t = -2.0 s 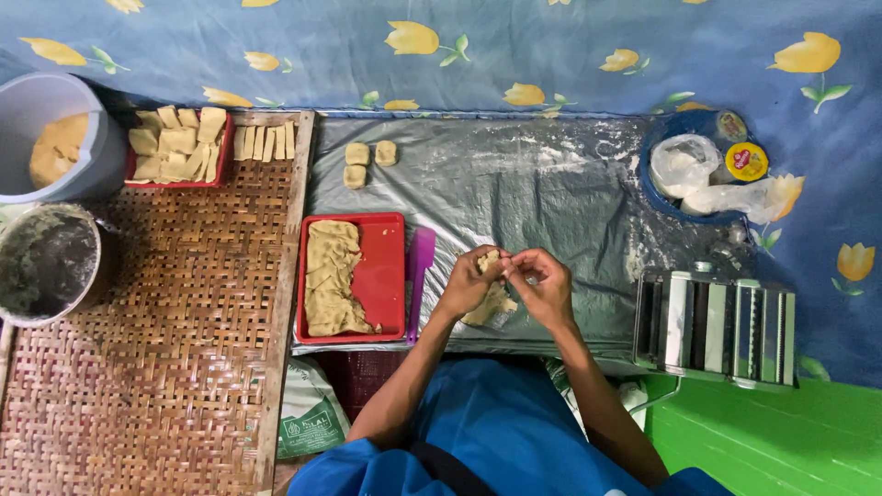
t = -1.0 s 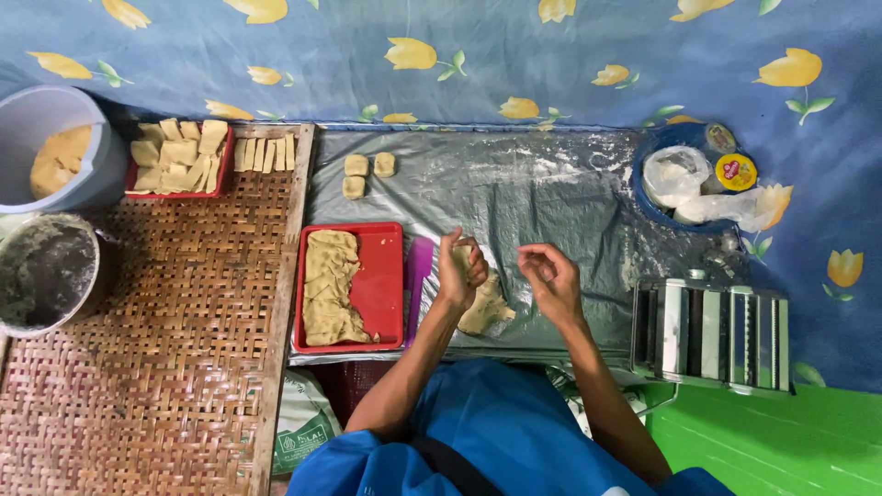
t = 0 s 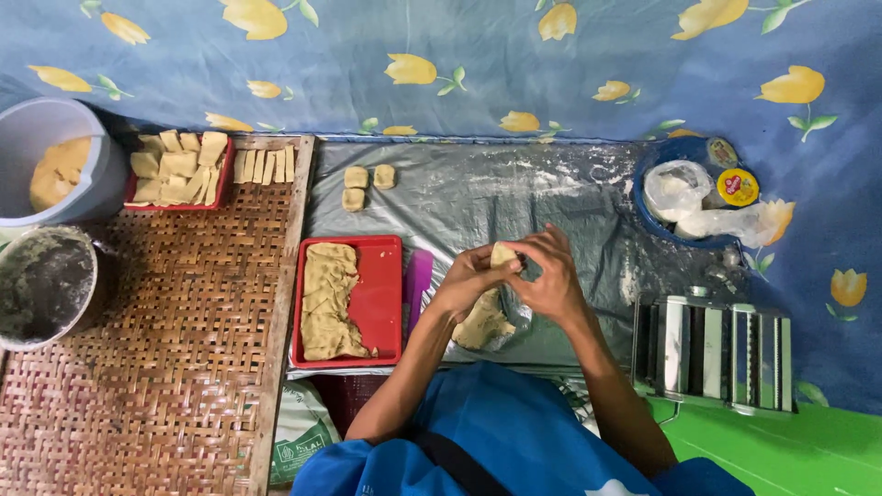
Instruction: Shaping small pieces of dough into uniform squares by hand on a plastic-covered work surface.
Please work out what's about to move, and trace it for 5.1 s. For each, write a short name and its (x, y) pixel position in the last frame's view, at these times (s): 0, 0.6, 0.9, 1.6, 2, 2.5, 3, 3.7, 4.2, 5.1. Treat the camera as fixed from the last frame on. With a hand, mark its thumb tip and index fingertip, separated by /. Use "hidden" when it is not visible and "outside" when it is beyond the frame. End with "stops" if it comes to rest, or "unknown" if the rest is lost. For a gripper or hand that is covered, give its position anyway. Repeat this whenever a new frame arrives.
right hand: (507, 269)/(505, 246) (495, 270)/(492, 239) (490, 281)/(490, 240) (496, 282)/(488, 247) (501, 266)/(493, 229) (505, 270)/(501, 215) (497, 296)/(492, 240) (505, 274)/(506, 235) (497, 277)/(504, 221) (511, 282)/(503, 234)

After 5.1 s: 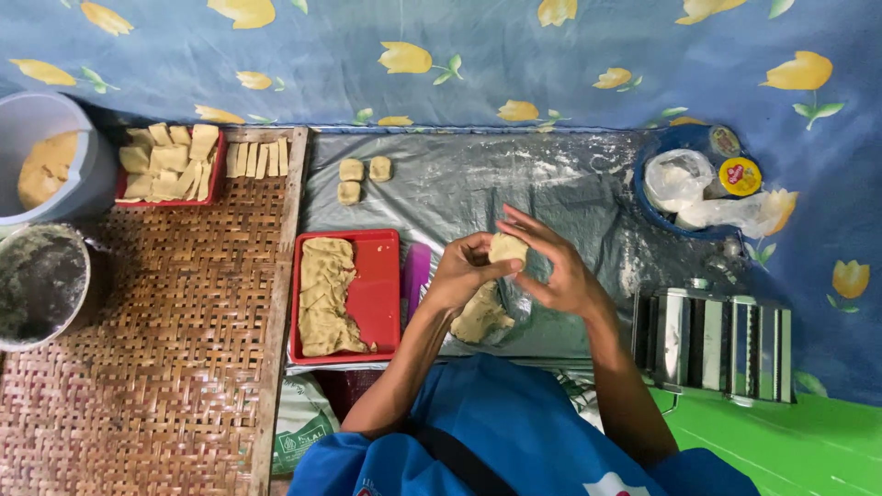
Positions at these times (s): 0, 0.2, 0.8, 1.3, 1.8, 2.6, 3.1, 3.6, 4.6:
small square dough piece: (507, 251) (505, 251) (498, 257) (499, 261) (502, 265) (504, 257) (502, 255) (495, 269) (502, 274)
left hand: (524, 267)/(511, 247) (518, 251)/(512, 245) (520, 249)/(516, 249) (528, 266)/(515, 249) (515, 257)/(511, 251) (519, 263)/(509, 250) (518, 258)/(515, 251) (513, 263)/(511, 262) (506, 259)/(507, 263)
right hand: (507, 275)/(499, 227) (492, 275)/(495, 230) (479, 277)/(480, 229) (484, 290)/(481, 229) (479, 295)/(478, 244) (487, 270)/(484, 232) (490, 261)/(490, 223) (479, 295)/(479, 241) (482, 294)/(484, 243)

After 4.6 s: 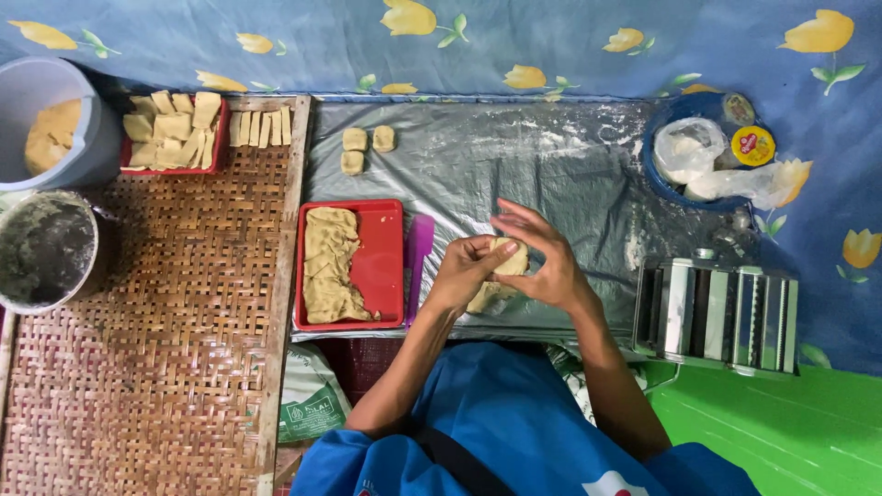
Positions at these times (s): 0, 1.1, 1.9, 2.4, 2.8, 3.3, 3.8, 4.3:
small square dough piece: (509, 258) (509, 259) (511, 258) (506, 255) (500, 253) (526, 256) (532, 257) (509, 243)
left hand: (513, 242)/(514, 246) (519, 251)/(518, 249) (504, 236)/(518, 240) (508, 238)/(512, 241) (513, 252)/(504, 240) (506, 245)/(523, 254) (515, 246)/(530, 251) (490, 236)/(504, 243)
right hand: (488, 279)/(491, 227) (492, 270)/(491, 221) (488, 273)/(491, 230) (489, 271)/(494, 227) (491, 276)/(504, 232) (506, 278)/(518, 237) (514, 281)/(519, 235) (489, 263)/(489, 221)

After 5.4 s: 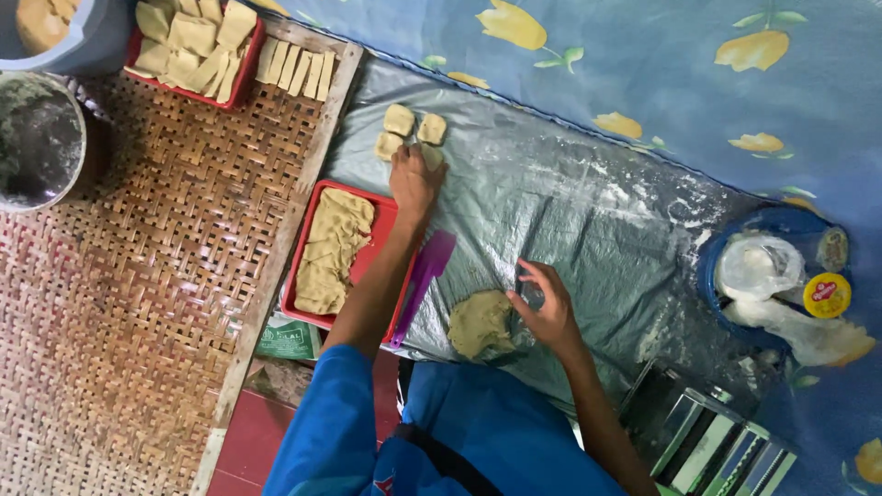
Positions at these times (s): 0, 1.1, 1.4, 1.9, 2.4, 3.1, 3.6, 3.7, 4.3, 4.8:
flattened dough lump: (481, 324) (501, 308) (491, 294) (495, 296) (498, 299) (499, 306) (498, 301) (497, 300) (496, 305) (494, 307)
left hand: (444, 168)/(419, 149) (502, 352)/(521, 305) (495, 349)/(523, 299) (510, 355)/(531, 303) (509, 354)/(532, 300) (510, 342)/(527, 295) (500, 356)/(526, 305) (500, 344)/(524, 301) (497, 343)/(523, 301) (504, 342)/(522, 303)
right hand: (508, 294)/(520, 260) (502, 353)/(524, 302) (505, 343)/(515, 330) (506, 346)/(517, 328) (522, 346)/(523, 320) (504, 331)/(516, 316) (514, 325)/(519, 307) (512, 332)/(516, 313) (519, 334)/(518, 317) (547, 342)/(538, 334)

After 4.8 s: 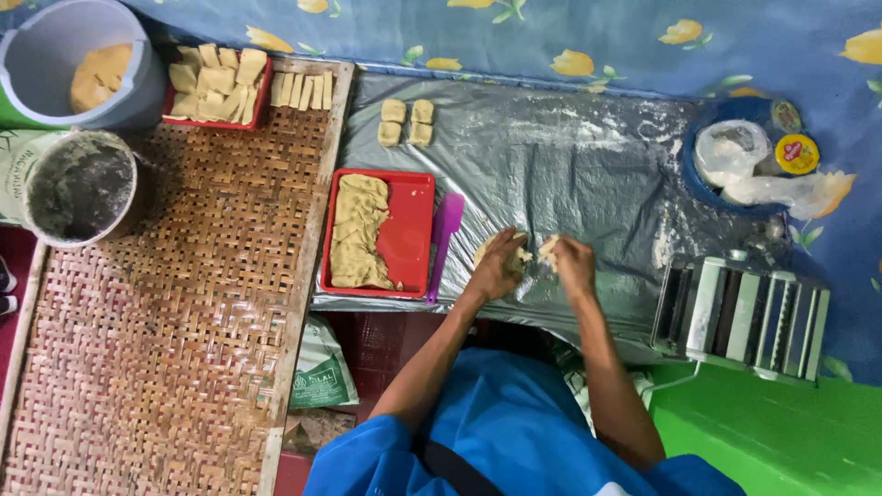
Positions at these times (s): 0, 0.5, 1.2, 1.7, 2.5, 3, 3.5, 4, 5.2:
flattened dough lump: (503, 258) (519, 259) (505, 250) (501, 261) (506, 269) (505, 260) (509, 261) (515, 261) (521, 259)
small ragged dough piece: (549, 249) (531, 237) (499, 245) (480, 249) (493, 237) (491, 243) (500, 245) (510, 235) (505, 238)
left hand: (519, 278)/(526, 237) (536, 222)/(548, 219) (460, 216)/(476, 243) (490, 253)/(493, 270) (508, 230)/(511, 230) (487, 228)/(503, 225) (510, 245)/(515, 248) (518, 235)/(526, 239) (522, 230)/(518, 234)
right hand: (554, 250)/(545, 248) (538, 258)/(534, 225) (524, 237)/(529, 225) (482, 218)/(481, 211) (509, 240)/(511, 234) (518, 249)/(522, 230) (520, 240)/(518, 231) (520, 238)/(523, 224) (545, 238)/(538, 233)

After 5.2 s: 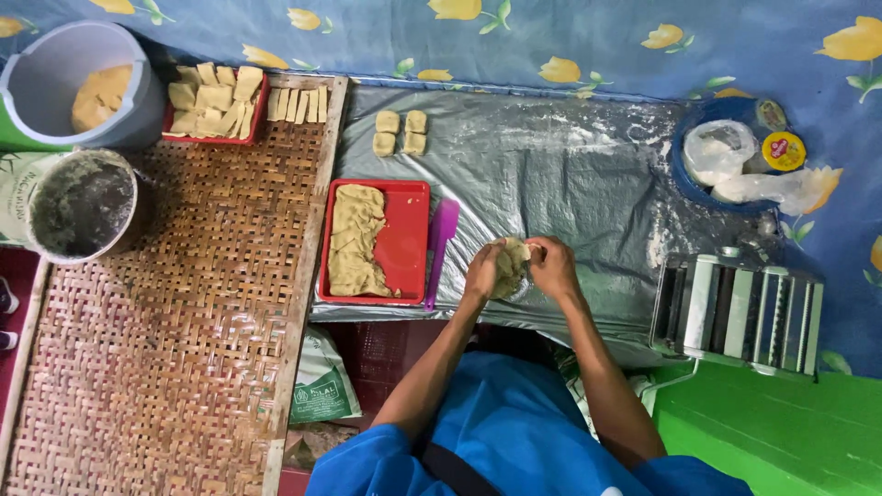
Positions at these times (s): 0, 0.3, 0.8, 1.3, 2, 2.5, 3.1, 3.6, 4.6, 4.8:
small ragged dough piece: (493, 248) (486, 252) (492, 250) (497, 253) (478, 244) (490, 236) (500, 230) (504, 237) (494, 234) (494, 236)
left hand: (509, 239)/(506, 244) (486, 229)/(507, 237) (491, 236)/(494, 230) (513, 245)/(514, 236) (485, 240)/(489, 229) (500, 233)/(499, 219) (510, 226)/(508, 206) (516, 234)/(507, 222) (507, 237)/(502, 221) (506, 240)/(506, 222)
right hand: (533, 247)/(526, 242) (541, 229)/(544, 221) (520, 246)/(528, 237) (514, 254)/(516, 247) (532, 247)/(531, 242) (512, 255)/(508, 249) (512, 242)/(520, 229) (526, 234)/(525, 228) (512, 262)/(507, 249) (511, 261)/(510, 244)

